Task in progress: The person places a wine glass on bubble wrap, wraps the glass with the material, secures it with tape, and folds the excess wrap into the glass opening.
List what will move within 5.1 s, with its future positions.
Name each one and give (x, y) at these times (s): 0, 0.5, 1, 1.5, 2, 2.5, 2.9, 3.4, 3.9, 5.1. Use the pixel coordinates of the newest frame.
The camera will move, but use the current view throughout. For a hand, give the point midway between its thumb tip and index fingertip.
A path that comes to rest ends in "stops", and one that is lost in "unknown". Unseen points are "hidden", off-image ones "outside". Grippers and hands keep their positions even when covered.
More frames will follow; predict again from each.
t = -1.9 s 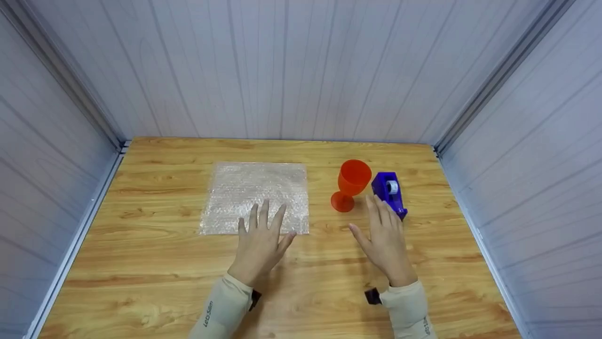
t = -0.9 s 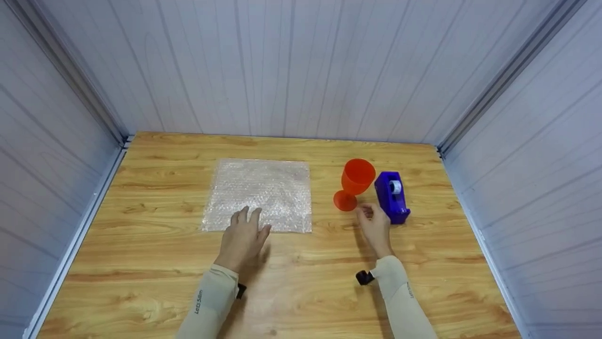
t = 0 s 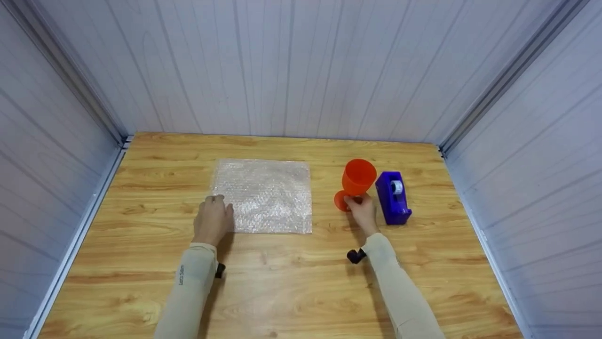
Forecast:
red plastic wine glass: (356, 185) (356, 184) (356, 183) (353, 177) (339, 170) (329, 168) (318, 168) (309, 170) (301, 173) (256, 176)
left hand: (223, 199) (208, 195) stops
right hand: (345, 194) (344, 193) (347, 193) (345, 184) (331, 179) (324, 178) (314, 179) (304, 188) (297, 194) (258, 199)

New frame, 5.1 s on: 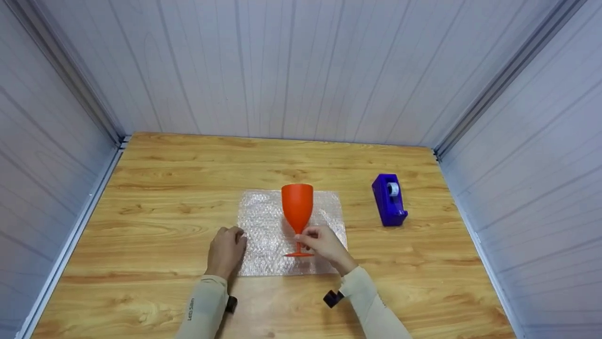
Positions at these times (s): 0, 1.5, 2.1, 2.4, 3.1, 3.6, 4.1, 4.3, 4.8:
red plastic wine glass: (298, 218) (256, 224) (254, 225) (254, 225) (254, 224) (255, 225) (257, 225) stops
left hand: (241, 233) (240, 233) (241, 234) (237, 230) (238, 230) (240, 227) (240, 224) (243, 223) (248, 222)
right hand: (296, 239) (248, 245) (247, 244) (248, 243) (250, 242) (261, 228) (261, 220) stops

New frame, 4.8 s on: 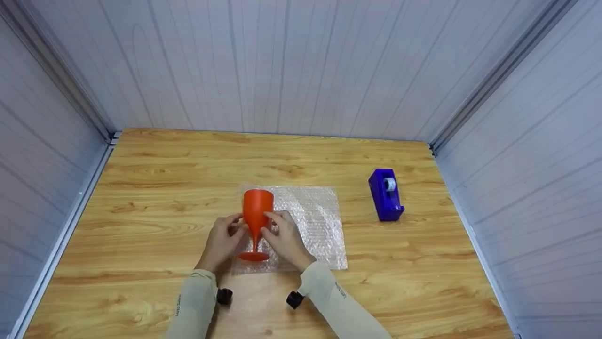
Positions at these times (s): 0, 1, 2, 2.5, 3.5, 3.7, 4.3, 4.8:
red plastic wine glass: (257, 222) (263, 222) (268, 222) (273, 222) (278, 221) stops
left hand: (243, 219) (247, 213) (253, 210) (257, 210) (264, 206) (265, 207) (268, 206) (271, 207)
right hand: (259, 219) (269, 218) (276, 217) (279, 216) (285, 214) stops

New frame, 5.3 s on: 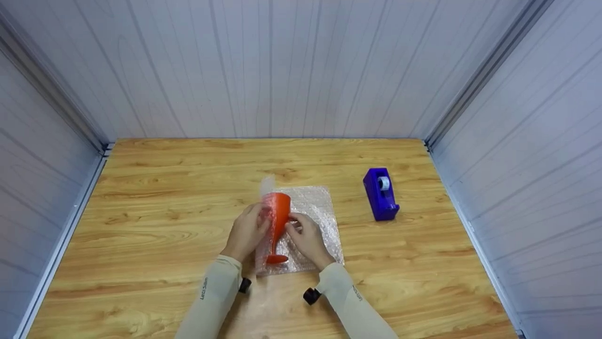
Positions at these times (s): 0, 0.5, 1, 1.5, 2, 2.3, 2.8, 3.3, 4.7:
red plastic wine glass: (277, 225) (277, 225) (277, 224) (280, 224) (283, 224) (284, 224) (285, 224) stops
left hand: (267, 211) (269, 209) (270, 209) (272, 209) (276, 206) (278, 207) (277, 205) (277, 208) (287, 207)
right hand: (283, 218) (282, 218) (283, 218) (285, 218) (288, 217) (288, 216) (285, 215) (287, 216) (295, 213)

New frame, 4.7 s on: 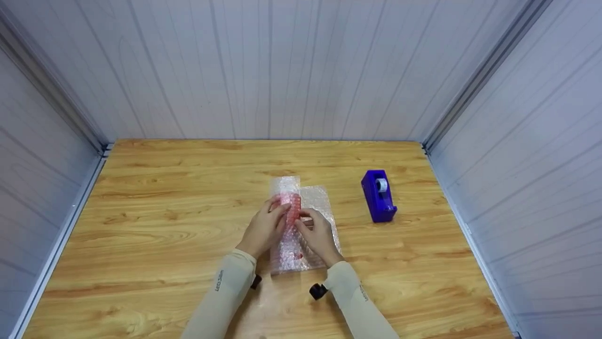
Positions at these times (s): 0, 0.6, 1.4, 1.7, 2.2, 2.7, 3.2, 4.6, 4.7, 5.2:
red plastic wine glass: (288, 224) (290, 225) (291, 225) (290, 224) (291, 224) (292, 224) (293, 224) (299, 224) stops
left hand: (285, 208) (288, 208) (286, 208) (285, 208) (286, 208) (290, 209) (288, 207) (292, 206) (293, 206) (301, 207)
right hand: (293, 214) (298, 217) (300, 215) (300, 216) (301, 216) (302, 217) (301, 213) (308, 213) stops

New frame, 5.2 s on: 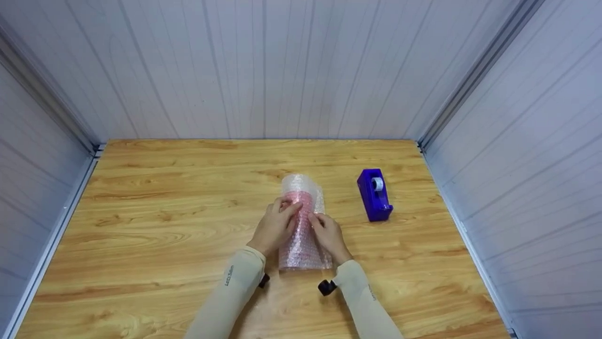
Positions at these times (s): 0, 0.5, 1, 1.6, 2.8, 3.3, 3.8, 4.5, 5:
red plastic wine glass: (298, 224) (301, 224) (304, 225) (307, 225) (312, 225) (311, 225) (307, 226) (299, 227) (293, 228)
left hand: (296, 207) (300, 208) (306, 208) (302, 206) (314, 209) (312, 209) (303, 209) (290, 208) (285, 210)
right hand: (306, 215) (309, 211) (310, 211) (311, 215) (319, 217) (318, 215) (316, 212) (314, 211) (305, 211)

